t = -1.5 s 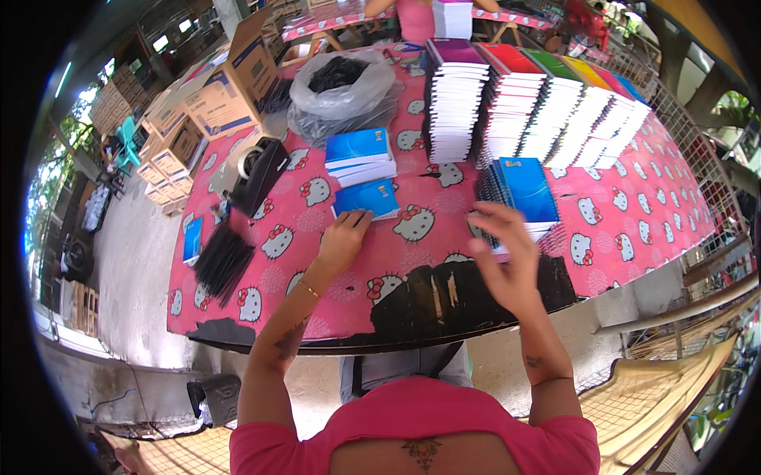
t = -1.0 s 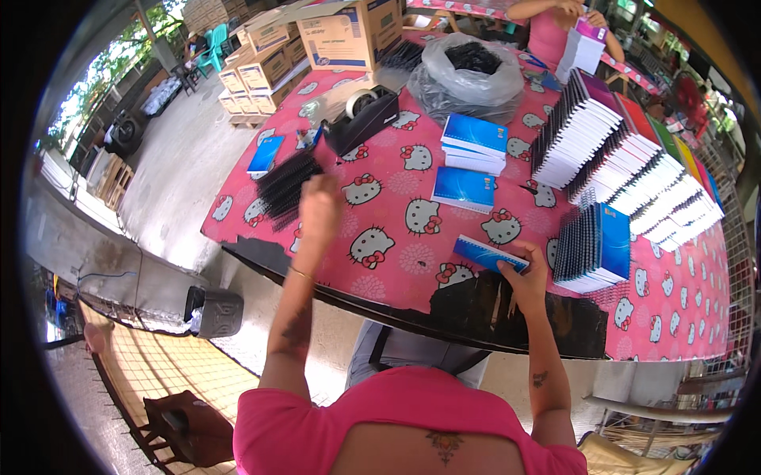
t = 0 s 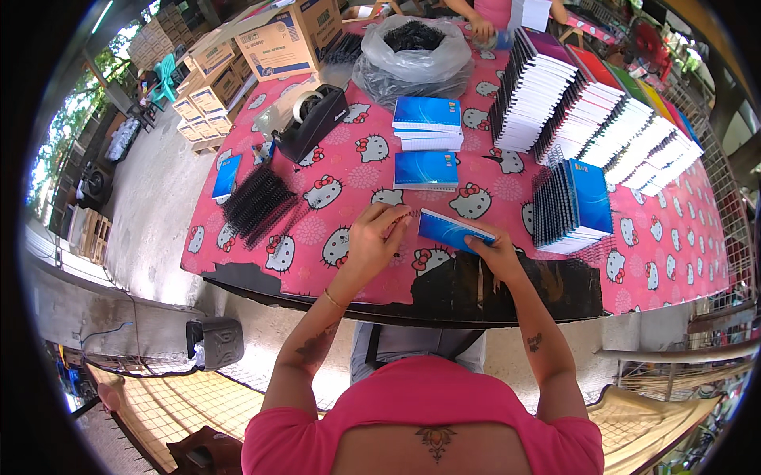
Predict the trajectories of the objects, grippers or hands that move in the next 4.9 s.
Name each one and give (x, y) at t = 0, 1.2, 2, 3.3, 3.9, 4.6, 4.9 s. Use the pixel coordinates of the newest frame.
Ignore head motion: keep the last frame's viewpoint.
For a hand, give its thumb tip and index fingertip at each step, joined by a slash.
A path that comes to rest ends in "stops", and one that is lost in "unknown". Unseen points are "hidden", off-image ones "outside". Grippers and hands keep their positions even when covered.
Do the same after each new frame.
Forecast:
blue notebook: (455, 232) (470, 236) (464, 232) (447, 229) (448, 232) (459, 248) (543, 203)
black spiral coil: (386, 217) (413, 194) (439, 208) (451, 215) (450, 226) (476, 236) (554, 203)
left hand: (404, 219)/(407, 208) (451, 255)/(435, 205) (469, 272)/(460, 222) (479, 284)/(474, 223) (472, 239)/(473, 230) (464, 245)/(467, 232) (518, 207)/(536, 198)
right hand: (466, 240)/(460, 222) (474, 240)/(468, 221) (472, 244)/(467, 225) (460, 247)/(454, 228) (462, 245)/(462, 226) (481, 245)/(483, 241) (553, 229)/(573, 211)

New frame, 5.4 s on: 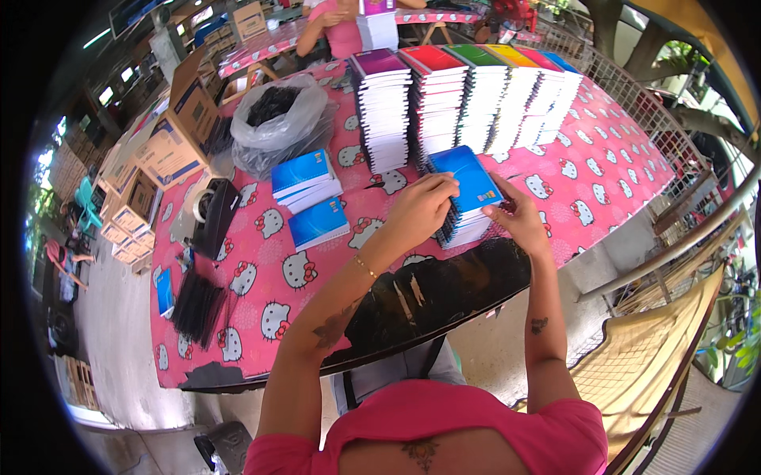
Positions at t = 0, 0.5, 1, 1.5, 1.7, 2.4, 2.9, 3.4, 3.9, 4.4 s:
blue notebook: (319, 222) (321, 221) (363, 268) (364, 262) (365, 265) (365, 263) (364, 269) (360, 268) (366, 276) (373, 276)
black spiral coil: hidden hidden hidden (224, 302) (231, 286) (303, 274) (305, 270) (308, 257) (341, 270) (353, 269)
left hand: (446, 195)/(455, 189) (318, 247)/(322, 232) (320, 275)/(306, 260) (238, 301)/(229, 289) (244, 289)/(236, 277) (316, 273)/(314, 269) (326, 271)/(320, 259) (357, 281)/(323, 242) (372, 272)/(333, 229) (368, 278)/(357, 262)
right hand: (485, 210)/(493, 176) (446, 254)/(446, 233) (374, 265)/(371, 251) (377, 263)/(372, 251) (376, 268)/(369, 256) (375, 265)/(368, 254) (376, 269)/(368, 258) (369, 266)/(364, 253) (368, 276)/(361, 264) (379, 277)/(376, 274)

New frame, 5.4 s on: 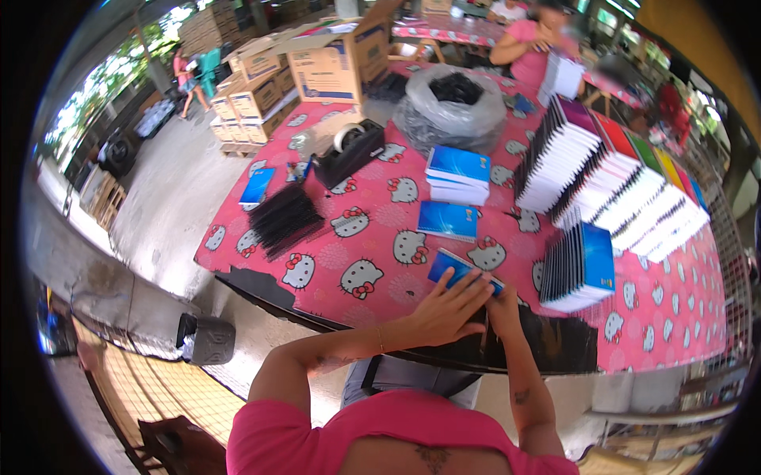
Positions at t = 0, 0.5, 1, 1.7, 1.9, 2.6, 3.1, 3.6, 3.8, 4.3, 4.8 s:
blue notebook: (464, 275) (475, 286) (469, 288) (603, 256) (597, 253) stops
blue notebook: (447, 220) (447, 220) (447, 220) (447, 220) (447, 220) (473, 259) (474, 281) (474, 284) (473, 285) (469, 288) (467, 289)
black spiral coil: (466, 266) (472, 276) (472, 280) (578, 242) (580, 250) (583, 249) hidden hidden hidden hidden hidden
black spiral coil: hidden hidden hidden hidden hidden hidden (374, 222) (420, 257) (419, 252) (417, 252) (435, 252)
left hand: (483, 321)/(489, 278) (478, 285)/(482, 274) (479, 289)/(480, 278) (598, 236)/(608, 217) (597, 233)/(602, 215) (457, 259)/(470, 244) (384, 230)/(386, 223) (436, 263)/(437, 256) (436, 260)/(434, 254) (444, 270)/(447, 260) (461, 284)/(456, 236)
right hand: (475, 289)/(472, 277) (485, 296)/(488, 277) (491, 290)/(487, 286) (616, 262)/(624, 237) (608, 252)/(617, 237) (489, 278)/(506, 251) (483, 288)/(485, 276) (481, 291)/(480, 278) (479, 292)/(479, 279) (477, 296)/(475, 282) (473, 290)/(473, 275)

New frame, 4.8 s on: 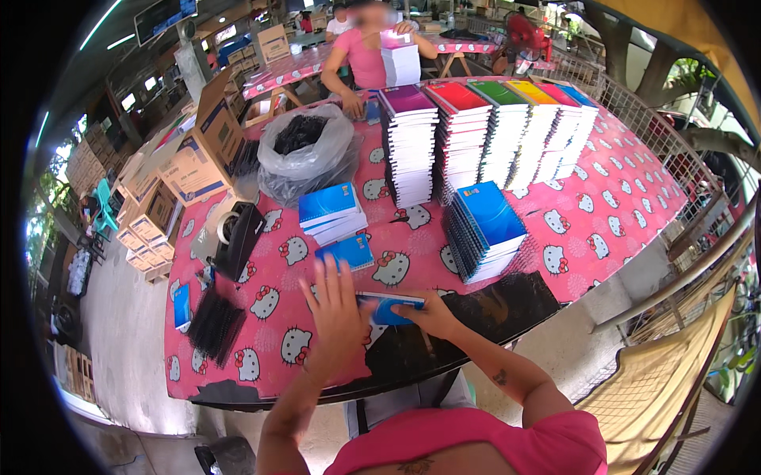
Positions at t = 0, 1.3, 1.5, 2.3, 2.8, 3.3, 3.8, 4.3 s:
blue notebook: (390, 309) (389, 298) (384, 297) (370, 301) (388, 308) (400, 301) (488, 213) (486, 214)
black spiral coil: (342, 293) (356, 292) (360, 290) (364, 295) (384, 294) (396, 288) (469, 222) (467, 222)
left hand: (382, 308)/(352, 271) (379, 296)/(373, 278) (387, 303)/(376, 277) (411, 322)/(391, 283) (390, 296)/(388, 289) (394, 293)/(396, 283) (468, 232)/(480, 227) (350, 280)/(348, 264)
right hand: (395, 308)/(390, 294) (384, 304)/(380, 300) (384, 306)/(381, 300) (388, 306)/(379, 295) (408, 299)/(404, 289) (421, 283)/(426, 269) (501, 247)/(515, 213) (438, 298)/(433, 275)

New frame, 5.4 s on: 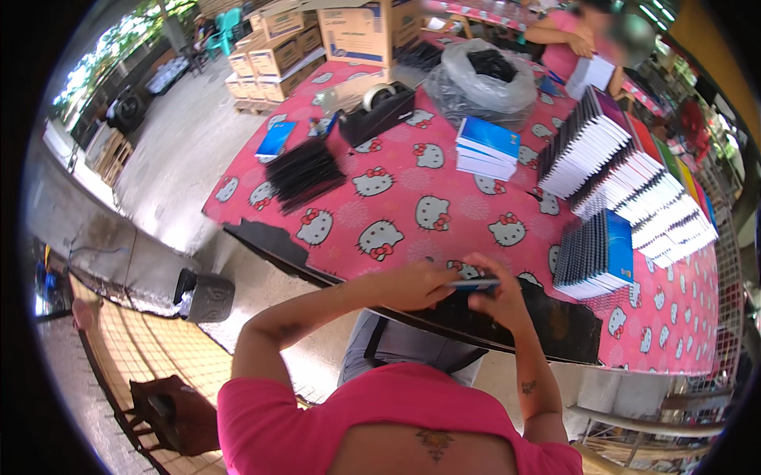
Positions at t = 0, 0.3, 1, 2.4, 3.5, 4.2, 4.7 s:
blue notebook: (468, 284) (482, 258) (477, 249) (474, 254) (491, 256) (489, 251) (479, 247)
black spiral coil: hidden hidden (335, 177) (416, 217) (440, 199) (462, 212) (468, 227)
left hand: (446, 297)/(460, 279) (333, 190)/(330, 183) (358, 179)/(361, 165) (449, 234)/(452, 221) (473, 270)/(467, 218) (487, 277)/(488, 220) (484, 282)/(491, 233)
right hand: (472, 294)/(478, 260) (490, 265)/(501, 253) (482, 253)/(484, 239) (478, 257)/(476, 244) (492, 255)/(490, 240) (485, 257)/(481, 247) (474, 258)/(471, 248)

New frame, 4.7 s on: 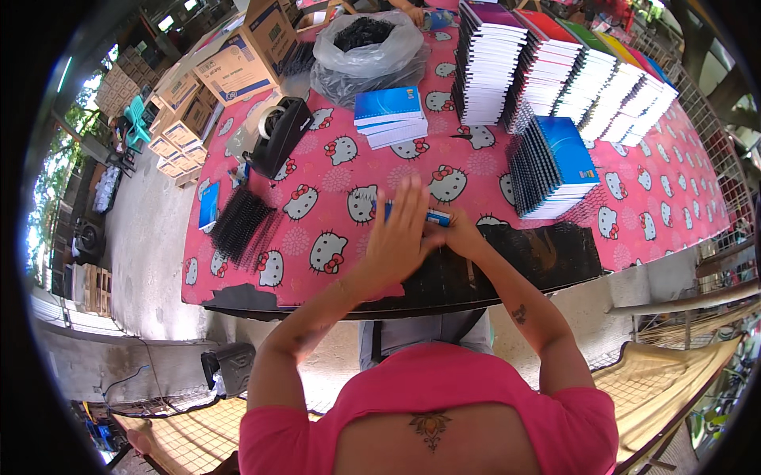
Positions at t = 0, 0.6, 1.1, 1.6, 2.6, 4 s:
blue notebook: (422, 216) (429, 220) (421, 228) (427, 231) (563, 149) (568, 146)
blue notebook: (388, 102) (388, 102) (388, 102) (388, 102) (388, 102) (433, 224)
black spiral coil: (398, 204) (411, 210) (422, 214) (425, 221) (543, 152) (551, 150)
left hand: (441, 249)/(423, 199) (433, 221)/(432, 201) (434, 225)/(431, 213) (434, 231)/(429, 217) (558, 125)/(552, 104) (381, 114)/(378, 108)
right hand: (424, 228)/(416, 220) (425, 233)/(423, 215) (448, 217)/(443, 214) (447, 227)/(443, 222) (589, 156)/(593, 136) (445, 228)/(446, 216)

